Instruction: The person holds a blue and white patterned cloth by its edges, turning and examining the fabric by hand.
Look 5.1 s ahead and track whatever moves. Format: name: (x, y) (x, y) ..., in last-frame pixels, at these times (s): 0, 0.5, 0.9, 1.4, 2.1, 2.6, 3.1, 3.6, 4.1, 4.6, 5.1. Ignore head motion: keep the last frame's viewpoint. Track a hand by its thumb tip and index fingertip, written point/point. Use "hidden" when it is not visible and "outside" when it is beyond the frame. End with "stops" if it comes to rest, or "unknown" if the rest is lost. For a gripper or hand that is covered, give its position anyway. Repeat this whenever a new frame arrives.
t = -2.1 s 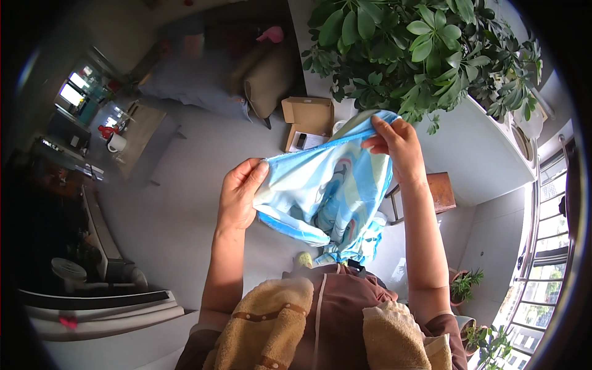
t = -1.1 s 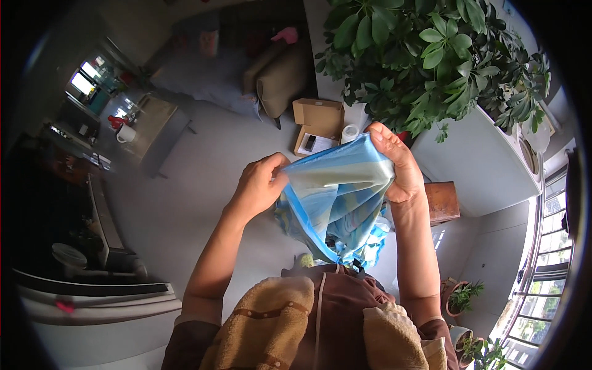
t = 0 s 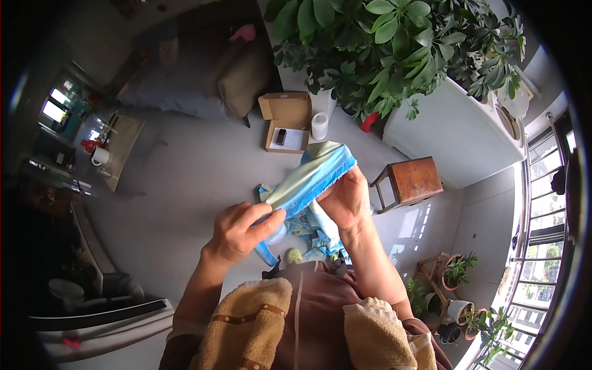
blue and white patterned cloth: (310, 192) (316, 185) (307, 198) (317, 184) (308, 184) (302, 214) (324, 202) (320, 200) (326, 186) (338, 187) (301, 188)
left hand: (275, 221)/(283, 213) (313, 190)/(314, 175) (232, 176)/(235, 176) (308, 209)/(306, 196) (213, 303)/(212, 298) (287, 183)/(284, 172) (295, 178)/(296, 177) (307, 173)/(296, 154) (231, 175)/(235, 171) (280, 178)/(285, 171) (223, 154)/(234, 162)
right hand: (342, 155)/(323, 150) (333, 169)/(313, 162) (345, 163)/(325, 157) (341, 160)/(323, 154) (352, 139)/(339, 134) (290, 147)/(299, 149) (324, 131)/(348, 140) (329, 121)/(348, 133) (389, 103)/(389, 103) (419, 107)/(415, 104) (403, 124)/(410, 133)

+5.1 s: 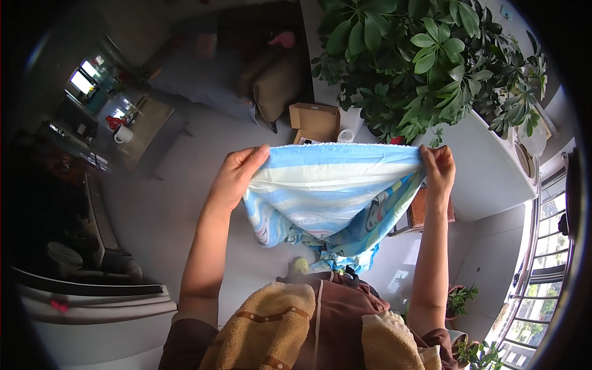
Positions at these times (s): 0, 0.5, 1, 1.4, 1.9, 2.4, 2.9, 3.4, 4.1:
blue and white patterned cloth: (331, 194) (348, 206) (343, 204) (332, 206) (315, 210) (329, 208) (335, 211) (344, 214) (367, 177)
left hand: (265, 151)/(273, 160) (310, 233)/(325, 224) (264, 200)/(269, 197) (253, 188)/(257, 181) (279, 174)/(284, 181) (311, 208)/(304, 177) (300, 183)/(310, 187) (335, 173)/(336, 164) (275, 178)/(280, 174)
right hand: (427, 149)/(433, 158) (382, 188)/(344, 187) (406, 192)/(379, 178) (413, 183)/(394, 175) (337, 196)/(337, 180) (352, 170)/(349, 174) (371, 177)/(370, 181) (344, 158)/(349, 153) (475, 50)/(471, 51)

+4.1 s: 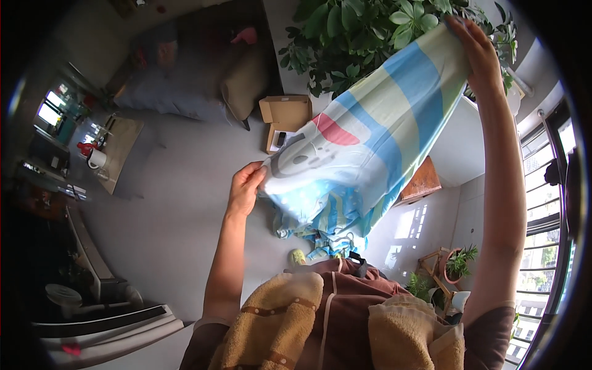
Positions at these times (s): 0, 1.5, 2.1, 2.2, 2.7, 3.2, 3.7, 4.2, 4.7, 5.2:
blue and white patterned cloth: (361, 153) (345, 178) (380, 169) (361, 175) (323, 192) (390, 166) (325, 157) (307, 163) (306, 152) (289, 150)
left hand: (263, 170)/(267, 165) (346, 101)/(349, 90) (279, 188)/(276, 193) (253, 181)/(254, 188) (296, 139)/(294, 144) (292, 180)/(285, 177) (161, 134)/(169, 136) (174, 95)/(188, 96) (274, 138)/(264, 127) (178, 125)/(185, 126)
right hand: (452, 22)/(448, 23) (369, 98)/(359, 86) (508, 72)/(499, 59) (502, 88)/(496, 82) (403, 129)/(397, 103) (537, 68)/(528, 57) (532, 117)/(522, 111) (519, 103)/(507, 95) (364, 60)/(353, 48) (438, 48)/(426, 46)

